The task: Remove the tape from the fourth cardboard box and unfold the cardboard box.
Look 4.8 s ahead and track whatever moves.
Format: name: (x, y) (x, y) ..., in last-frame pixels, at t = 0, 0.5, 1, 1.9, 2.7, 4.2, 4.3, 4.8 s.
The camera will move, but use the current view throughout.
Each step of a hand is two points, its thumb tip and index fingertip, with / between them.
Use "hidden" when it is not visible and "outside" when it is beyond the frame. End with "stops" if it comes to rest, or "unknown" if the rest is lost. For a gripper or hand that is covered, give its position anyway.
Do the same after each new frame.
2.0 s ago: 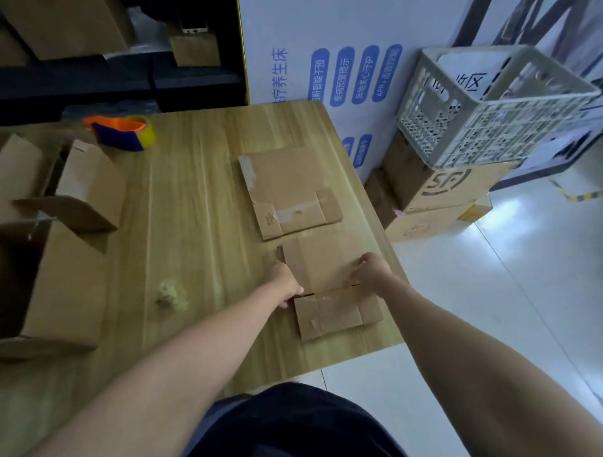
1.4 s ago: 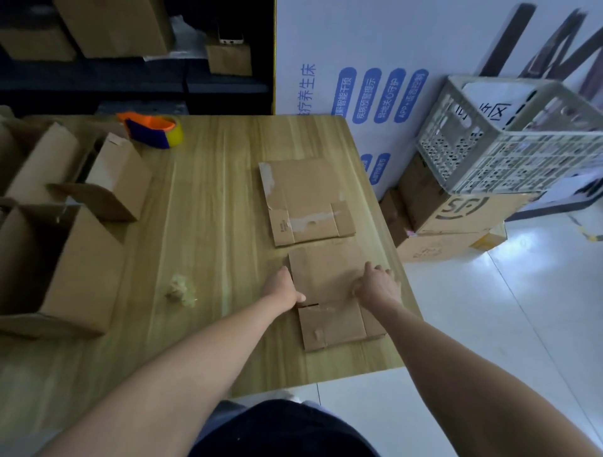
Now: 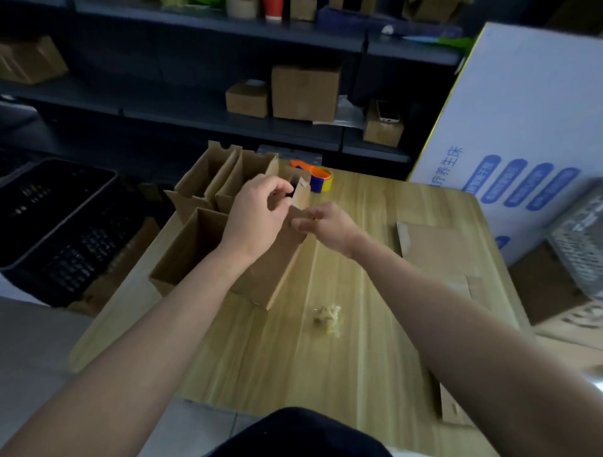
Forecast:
medium brown cardboard box: (271, 256) (360, 225) (427, 290) (422, 303) (424, 303) (422, 300) (421, 300) (403, 280)
strip of clear tape: hidden hidden hidden hidden hidden (408, 261) (392, 261) (411, 241)
left hand: (288, 195)/(292, 186) (371, 250)/(354, 187) (433, 300)/(425, 241) (413, 273)/(413, 263) (420, 270)/(420, 263) (407, 253)/(413, 254) (392, 242)/(391, 241) (409, 224)/(406, 224)
right hand: (291, 222)/(294, 231) (407, 209)/(404, 211) (434, 287)/(461, 232) (433, 303)/(450, 252) (433, 307)/(450, 254) (433, 305)/(449, 253) (433, 305)/(450, 253) (418, 294)/(434, 219)

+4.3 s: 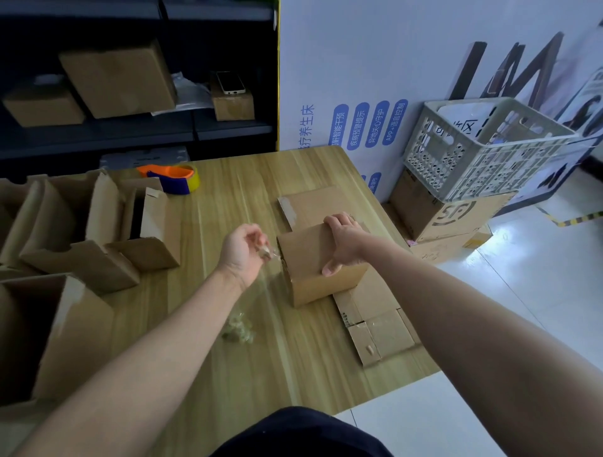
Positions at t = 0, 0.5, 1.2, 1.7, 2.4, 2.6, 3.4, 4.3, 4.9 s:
medium brown cardboard box: (322, 263) (296, 255) (313, 264) (323, 269) stops
strip of clear tape: (268, 252) (276, 225) (281, 247) (301, 238) (283, 244) (287, 245) (224, 274) (248, 318) (239, 317)
left hand: (262, 232)/(257, 233) (269, 209)/(264, 210) (274, 246)/(267, 249) (323, 240)/(302, 232) (277, 241)/(272, 240) (298, 245)/(279, 240) (199, 263)/(189, 255) (249, 336)/(248, 285) (229, 283)/(236, 267)
right hand: (322, 274)/(323, 217) (302, 273)/(292, 194) (340, 285)/(349, 218) (318, 279)/(316, 226) (319, 279)/(324, 223) (320, 280)/(324, 223) (320, 280)/(320, 224) stops

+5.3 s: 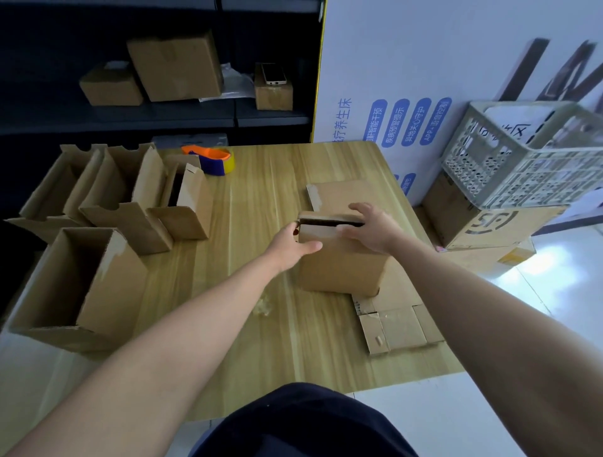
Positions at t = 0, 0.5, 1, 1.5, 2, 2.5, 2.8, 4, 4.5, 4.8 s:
medium brown cardboard box: (341, 254) (348, 244) (335, 233) (326, 229) (312, 228) (304, 207) (318, 226) (356, 206) (351, 219) (356, 217)
left hand: (322, 243)/(299, 222) (318, 217)/(308, 228) (311, 235)/(297, 199) (306, 230)/(281, 196) (290, 228)/(262, 207) (269, 194)/(278, 187) (281, 195)/(268, 198) (332, 214)/(309, 204) (333, 228)/(323, 224) (334, 224)/(324, 223)
right hand: (336, 226)/(351, 203) (368, 200)/(375, 212) (343, 225)/(379, 183) (359, 204)/(356, 200) (337, 213)/(333, 201) (292, 230)/(304, 198) (335, 201)/(343, 195) (377, 201)/(389, 194) (367, 221)/(377, 210) (376, 220)/(382, 215)

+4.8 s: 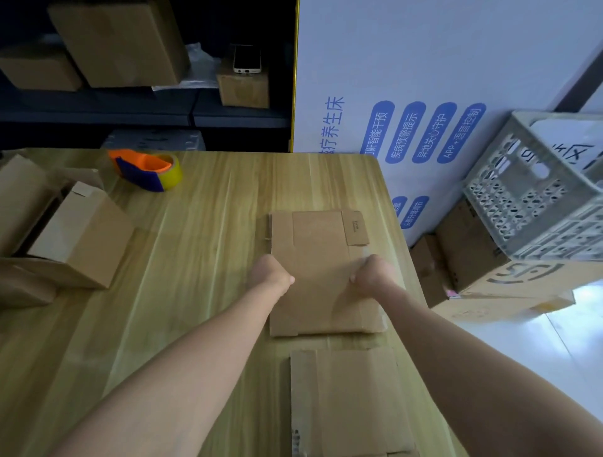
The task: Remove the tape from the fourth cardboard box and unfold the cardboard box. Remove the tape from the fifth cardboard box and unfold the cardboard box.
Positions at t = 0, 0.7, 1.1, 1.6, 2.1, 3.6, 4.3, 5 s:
medium brown cardboard box: (325, 272) (309, 258) stops
small cardboard box with printed flap: (75, 234) (75, 234) (75, 234) (64, 230) (70, 223) (305, 380) (299, 386) (299, 387)
left hand: (292, 279)/(279, 277) (243, 241)/(242, 226) outside outside outside (258, 380)/(257, 348) (246, 390)/(261, 360) (254, 354)/(253, 368)
right hand: (355, 276)/(366, 268) (299, 233)/(307, 208) (40, 203)/(26, 156) (32, 247)/(44, 241) (56, 148)/(88, 152) (290, 424)/(306, 324) (280, 436)/(295, 331) (285, 433)/(298, 332)

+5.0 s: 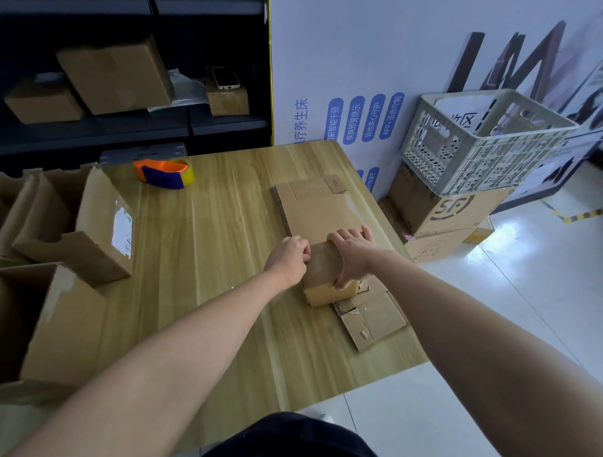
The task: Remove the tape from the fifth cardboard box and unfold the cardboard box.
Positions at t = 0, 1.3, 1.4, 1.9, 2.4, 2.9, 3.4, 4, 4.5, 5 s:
small cardboard box with printed flap: (330, 273) (327, 250) (323, 248) (281, 261) (267, 259) (265, 239) (286, 220) (271, 236) (243, 256) (235, 252)
short strip of clear tape: hidden (302, 233) (296, 220) (272, 235) (238, 246) (227, 225) (179, 240) (236, 309) (224, 307) (216, 299)
left hand: (304, 250)/(305, 257) (296, 234)/(292, 229) (298, 219)/(291, 215) (264, 230)/(265, 225) (234, 241)/(228, 245) (225, 215)/(222, 226) (168, 230)/(155, 233) (241, 314)/(232, 310) (217, 321)/(209, 296) (203, 313)/(207, 292)
right hand: (331, 287)/(323, 238) (349, 269)/(341, 213) (333, 262)/(327, 200) (295, 286)/(296, 223) (274, 277)/(273, 222) (268, 257)/(269, 204) (297, 242)/(301, 194) (284, 257)/(286, 206) (258, 275)/(259, 223) (246, 270)/(251, 220)

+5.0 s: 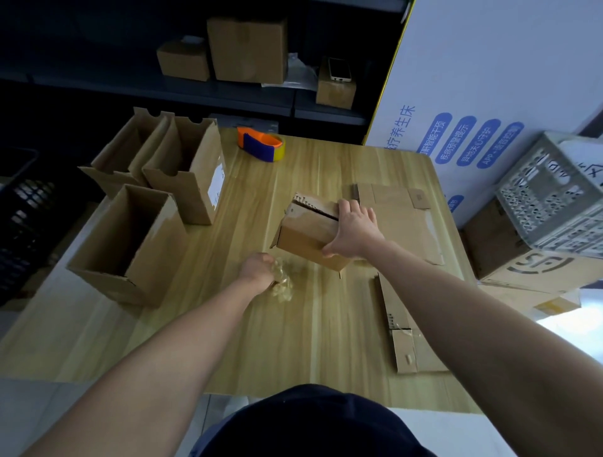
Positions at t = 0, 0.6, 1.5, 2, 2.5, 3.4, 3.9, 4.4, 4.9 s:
small cardboard box with printed flap: (315, 232) (314, 221) (318, 209) (317, 217) (325, 181) (312, 206) (348, 244) (424, 304) (423, 321)
left hand: (265, 278)/(272, 261) (284, 195)/(280, 201) (290, 212)/(291, 188) (306, 207)/(288, 196) (280, 173)/(287, 181) (268, 186)/(275, 176) (311, 236)/(305, 233) (394, 291)/(384, 281) (397, 308)/(375, 289)
right hand: (320, 252)/(337, 207) (318, 240)/(339, 198) (334, 196)/(340, 203) (334, 205)/(330, 203) (334, 185)/(366, 182) (344, 191)/(366, 195) (366, 236)/(373, 244) (452, 274)/(461, 275) (439, 306)/(453, 291)

